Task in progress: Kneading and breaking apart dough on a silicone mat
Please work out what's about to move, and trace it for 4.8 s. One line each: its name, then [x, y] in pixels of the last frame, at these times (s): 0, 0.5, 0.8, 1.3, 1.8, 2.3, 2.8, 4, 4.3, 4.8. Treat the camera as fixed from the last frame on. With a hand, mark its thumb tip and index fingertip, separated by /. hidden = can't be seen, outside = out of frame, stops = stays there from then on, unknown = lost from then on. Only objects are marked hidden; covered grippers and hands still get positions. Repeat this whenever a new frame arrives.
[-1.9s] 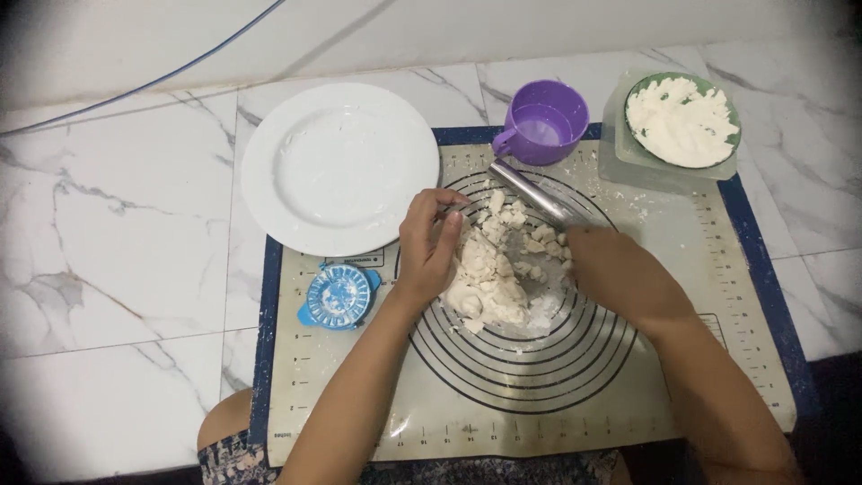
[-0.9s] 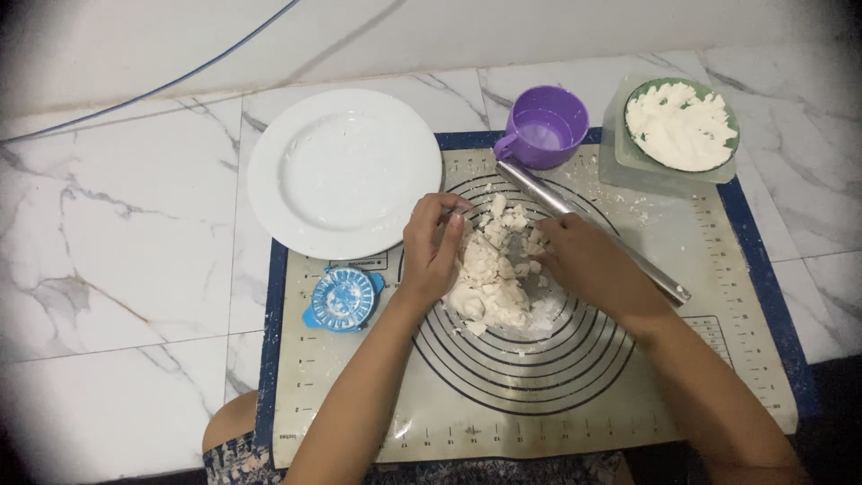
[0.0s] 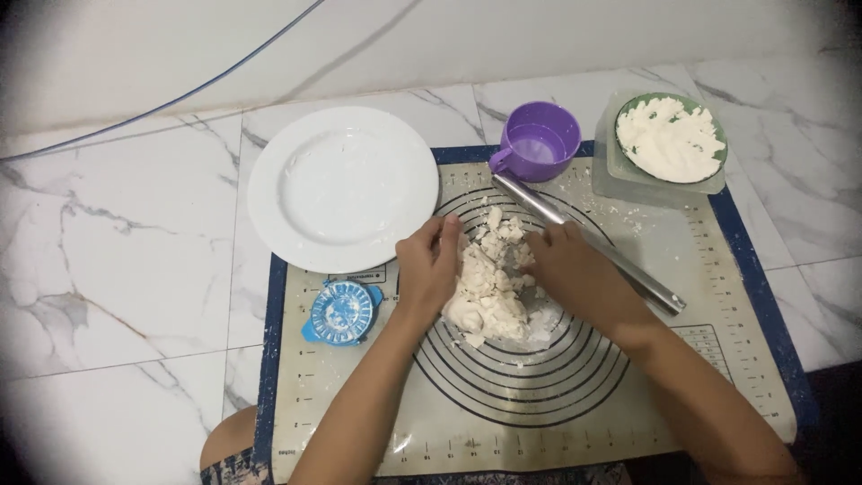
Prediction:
left hand: [453, 216]/[464, 234] [444, 218]/[462, 235] [435, 215]/[459, 233] [432, 213]/[460, 232] [428, 215]/[458, 231] stops
right hand: [526, 270]/[534, 242] [526, 270]/[530, 243] [530, 271]/[531, 251] [525, 267]/[521, 238] [525, 255]/[516, 239] [527, 253]/[518, 251] [533, 240]/[527, 253] [482, 250]/[471, 222] [494, 258]/[483, 253] [489, 242]/[479, 209]

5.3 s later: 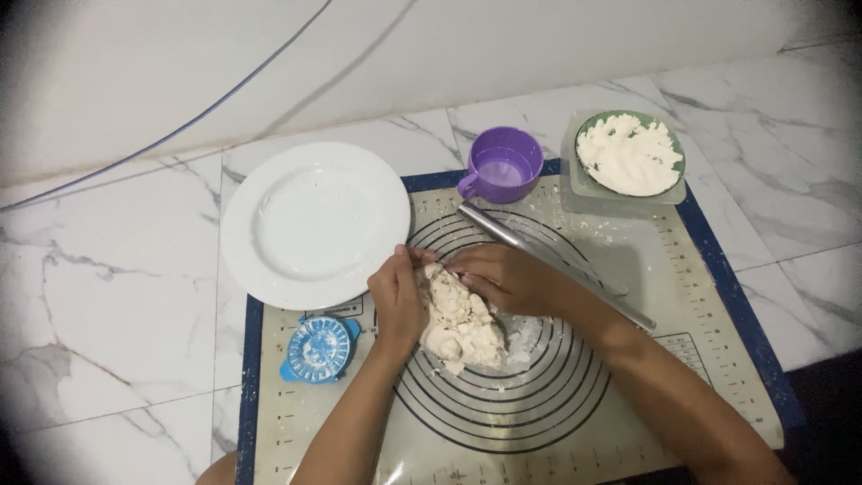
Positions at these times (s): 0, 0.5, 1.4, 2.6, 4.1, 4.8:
left hand: [397, 246]/[435, 259] [399, 245]/[434, 257] [395, 244]/[433, 257] [397, 244]/[434, 256] [436, 253]/[433, 260] [419, 253]/[434, 278]
right hand: [465, 280]/[454, 274] [507, 347]/[466, 264] [482, 311]/[455, 279] [470, 275]/[466, 276] [451, 314]/[454, 264] [445, 278]/[442, 274]

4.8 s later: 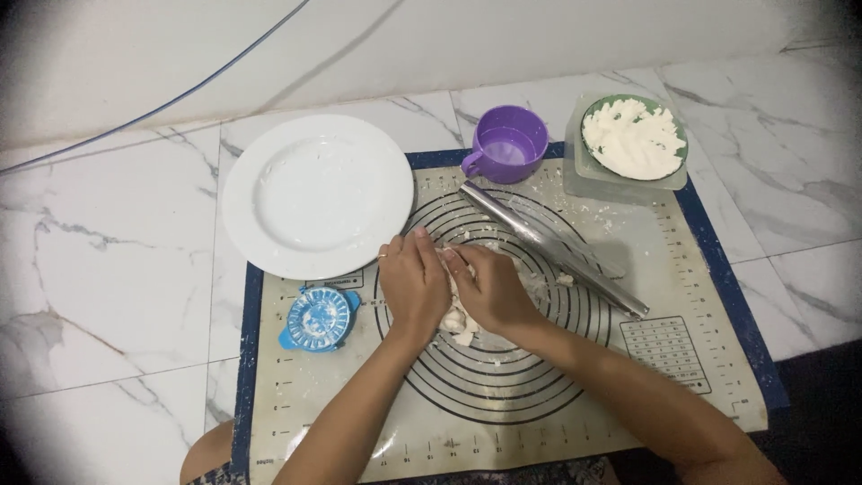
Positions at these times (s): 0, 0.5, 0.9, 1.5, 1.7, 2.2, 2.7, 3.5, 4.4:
crumbly white dough: [458, 294] [466, 300] [471, 294] [447, 285] [445, 281] [449, 283] [452, 282] [453, 290] [443, 298]
left hand: [423, 229]/[436, 256] [425, 241]/[412, 236] [422, 249]/[389, 236] [388, 265]/[375, 238] [392, 264]/[379, 239] [428, 261]/[405, 228] [452, 283]/[406, 224] [447, 283]/[406, 220] [342, 225]/[366, 198]
right hand: [447, 255]/[443, 252] [447, 249]/[428, 266] [444, 252]/[414, 256] [420, 272]/[420, 269] [426, 273]/[417, 267] [433, 255]/[416, 260] [413, 243]/[426, 269] [405, 243]/[434, 266] [426, 280]/[435, 261]

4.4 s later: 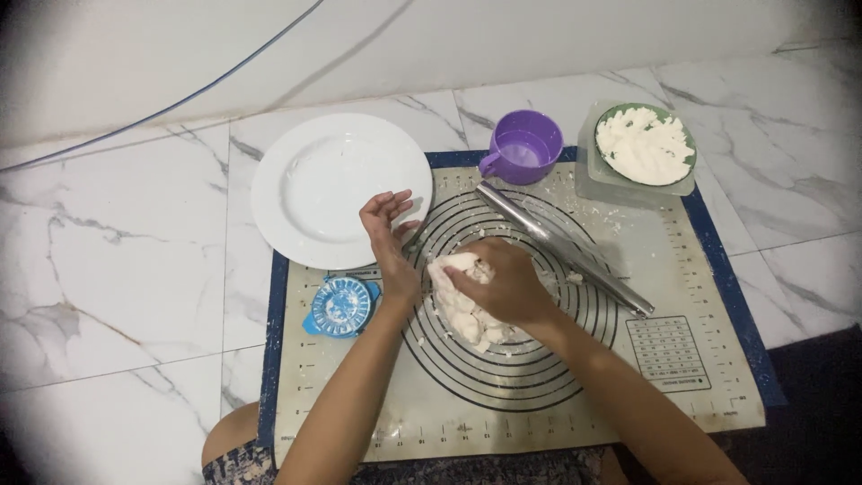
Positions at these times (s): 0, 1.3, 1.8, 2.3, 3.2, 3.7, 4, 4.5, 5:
crumbly white dough: [466, 292] [473, 275] [470, 281] [479, 296] [458, 289] [460, 288] [483, 264] [473, 270] [474, 267]
left hand: [372, 220]/[392, 195] [412, 247]/[413, 239] [451, 243]/[448, 237] [470, 281]/[465, 279] [399, 233]/[445, 204] [406, 232]/[440, 194] [447, 238]/[474, 213] [440, 244]/[465, 204] [439, 238]/[462, 204]
right hand: [450, 275]/[458, 256] [462, 298]/[461, 276] [462, 346]/[456, 326] [503, 317]/[493, 278] [436, 338]/[443, 258] [442, 310]/[457, 261] [461, 277]/[476, 229] [448, 278]/[456, 241] [459, 261]/[470, 240]

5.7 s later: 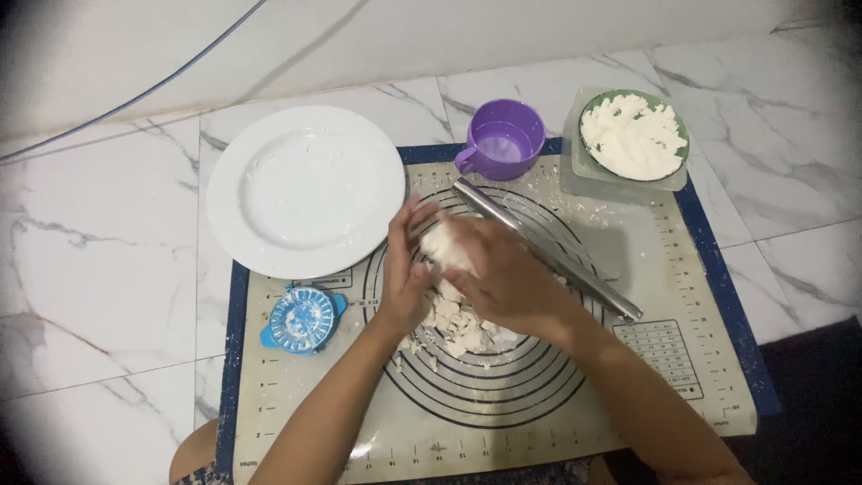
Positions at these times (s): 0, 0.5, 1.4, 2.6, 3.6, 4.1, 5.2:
crumbly white dough: [448, 263] [448, 271] [469, 282] [475, 282] [449, 275] [450, 275] [458, 275]
left hand: [424, 263]/[421, 195] [451, 242]/[434, 242] [459, 258]/[431, 229] [457, 247]/[431, 269] [402, 243]/[413, 218] [450, 275]/[438, 221] [440, 241]/[434, 249]
right hand: [445, 267]/[443, 223] [438, 292]/[450, 230] [500, 209]/[482, 194] [527, 196]/[529, 241] [459, 280]/[457, 238] [445, 276]/[440, 242] [448, 276]/[458, 224]

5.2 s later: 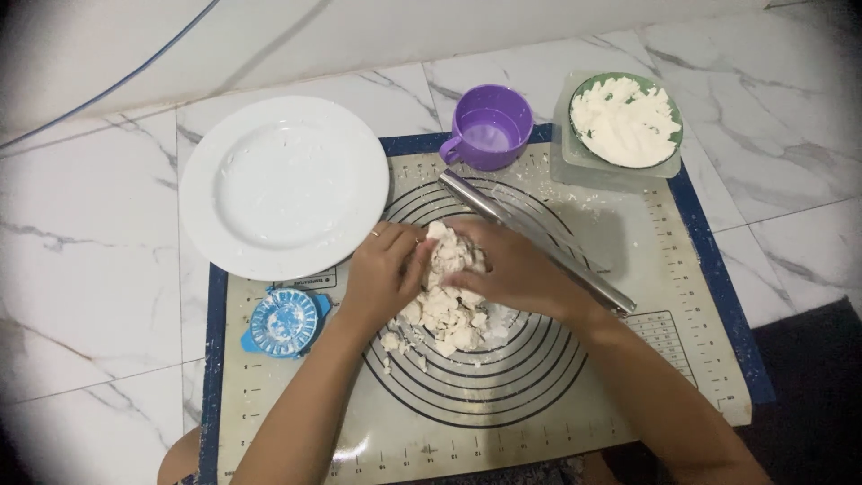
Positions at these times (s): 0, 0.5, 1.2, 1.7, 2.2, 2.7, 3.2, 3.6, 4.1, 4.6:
left hand: [431, 241]/[424, 248] [459, 279]/[434, 234] [444, 264]/[434, 240] [430, 249]/[429, 229] [427, 244]/[428, 232] [437, 259]/[430, 240] [441, 260]/[423, 248] [442, 262]/[428, 245] [440, 258]/[423, 255] [421, 238]/[429, 248]
right hand: [439, 277]/[449, 223] [475, 248]/[468, 222] [492, 209]/[473, 207] [494, 201]/[479, 207] [474, 231]/[468, 223] [454, 267]/[440, 228] [462, 248]/[455, 217] [449, 256]/[447, 227] [447, 257]/[450, 238] [463, 254]/[463, 231]

